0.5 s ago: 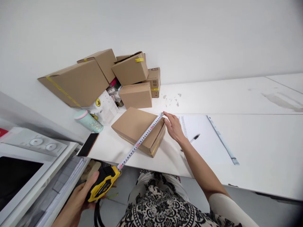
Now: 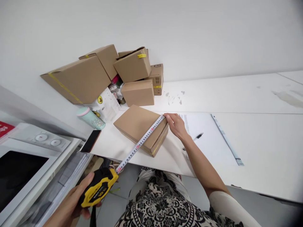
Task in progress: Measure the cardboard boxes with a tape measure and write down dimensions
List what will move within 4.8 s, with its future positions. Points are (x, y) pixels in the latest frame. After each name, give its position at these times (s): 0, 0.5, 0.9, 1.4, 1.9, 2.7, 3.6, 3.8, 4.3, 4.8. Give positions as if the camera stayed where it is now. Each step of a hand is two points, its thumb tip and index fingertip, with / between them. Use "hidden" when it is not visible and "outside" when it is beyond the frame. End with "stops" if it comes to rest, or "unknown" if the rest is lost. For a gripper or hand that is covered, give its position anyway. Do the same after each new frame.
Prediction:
brown cardboard box with yellow tape: (142, 129) (142, 129) (142, 129) (142, 129) (144, 140) (137, 133) stops
yellow and black tape measure: (98, 187) (100, 185) (104, 177) (110, 138) (105, 142) (149, 188) (159, 188) (160, 190) (155, 179) (155, 190)
left hand: (93, 174)/(101, 182) (96, 171)/(102, 181) (96, 172)/(103, 170) (104, 132)/(116, 127) (91, 133)/(113, 126) (144, 185)/(160, 182) (161, 177)/(170, 187) (161, 176)/(172, 190) (155, 165)/(167, 178) (158, 186)/(163, 168)
right hand: (167, 116)/(162, 116) (163, 116)/(166, 119) (183, 115)/(178, 115) (159, 150)/(166, 134) (166, 138)/(177, 119) (180, 85)/(184, 68) (161, 102)/(159, 104) (162, 104)/(163, 108) (160, 109)/(166, 112) (160, 111)/(166, 113)

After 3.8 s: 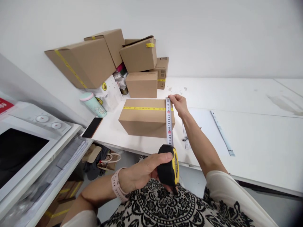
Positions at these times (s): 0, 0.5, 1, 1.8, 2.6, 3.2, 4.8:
yellow and black tape measure: (169, 165) (164, 157) (163, 167) (159, 175) (149, 182) (146, 181) (117, 142)
left hand: (172, 153)/(178, 167) (166, 144)/(173, 158) (167, 162)/(169, 151) (161, 163)/(168, 167) (154, 166)/(160, 174) (149, 165)/(156, 174) (115, 141)/(117, 133)
right hand: (169, 95)/(169, 99) (167, 99)/(172, 103) (167, 100)/(172, 103) (165, 106)/(169, 109) (166, 107)/(171, 111) (166, 107)/(171, 111) (173, 140)/(180, 122)

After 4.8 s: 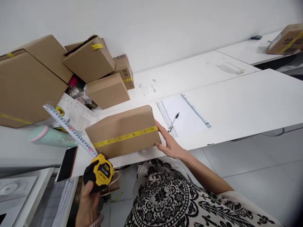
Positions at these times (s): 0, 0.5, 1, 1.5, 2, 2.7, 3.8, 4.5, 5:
brown cardboard box with yellow tape: (124, 132) (130, 126) stops
yellow and black tape measure: (99, 173) (89, 149) (114, 124) (113, 126) stops
black and white pen: (174, 122) (174, 122) (174, 123) (193, 105) (194, 103) (187, 109) stops
paper sheets in a folder with a blue spine: (183, 115) (183, 115) (183, 115) (183, 120) (186, 134) (195, 142) stops
left hand: (94, 176)/(96, 162) (97, 153)/(90, 135) (125, 128)/(113, 116) (182, 139)/(180, 126) (198, 159)/(188, 137) (185, 133)/(178, 120) stops
right hand: (156, 142)/(156, 121) (161, 136)/(161, 127) (174, 118)/(177, 117) (188, 103)/(186, 101) (189, 97)/(182, 98) (173, 111)/(176, 115) (172, 113)/(176, 115) stops

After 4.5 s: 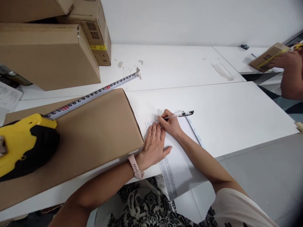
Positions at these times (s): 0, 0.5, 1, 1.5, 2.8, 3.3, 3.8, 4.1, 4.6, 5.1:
black and white pen: (177, 115) (177, 116) (179, 114) (179, 113) (179, 113) (179, 113) (180, 113) (180, 113) (175, 117) (162, 116)
left hand: (171, 146)/(163, 127) (172, 146)/(163, 127) (171, 146)/(163, 128) (171, 146)/(163, 127) (171, 146)/(163, 128) (171, 146)/(163, 128) (171, 146)/(163, 128) (171, 146)/(163, 128) (173, 150)/(174, 140) (56, 156)/outside
right hand: (158, 117)/(163, 120) (158, 117)/(164, 119) (160, 116)/(165, 119) (160, 116)/(166, 119) (161, 116)/(167, 119) (161, 116)/(167, 118) (162, 116)/(167, 118) (162, 116)/(167, 118) (177, 109)/(169, 105) (176, 108)/(169, 102)

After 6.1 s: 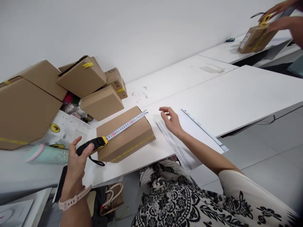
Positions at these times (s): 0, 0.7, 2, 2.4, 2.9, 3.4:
brown cardboard box with yellow tape: (125, 135) (125, 135) (125, 135) (125, 135) (122, 143) (123, 139)
yellow and black tape measure: (93, 146) (85, 145) (74, 161) (80, 168) (58, 166) (66, 164)
left hand: (92, 142)/(82, 137) (80, 142)/(80, 138) (66, 157)/(68, 155) (61, 175)/(77, 162) (25, 179)/(48, 159) (34, 176)/(59, 155)
right hand: (162, 112)/(160, 109) (136, 134)/(134, 123) (134, 136)/(132, 121) (153, 127)/(149, 122) (144, 129)/(146, 112) (143, 127)/(145, 107)

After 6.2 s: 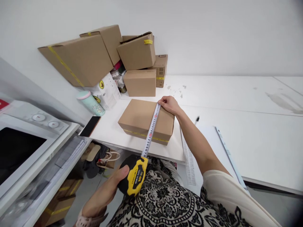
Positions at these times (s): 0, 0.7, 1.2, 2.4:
yellow and black tape measure: hidden (124, 166) (112, 134) (132, 159)
right hand: (159, 102)/(159, 105) (179, 92)/(175, 94) (170, 136)/(169, 126) (165, 91)/(162, 92)

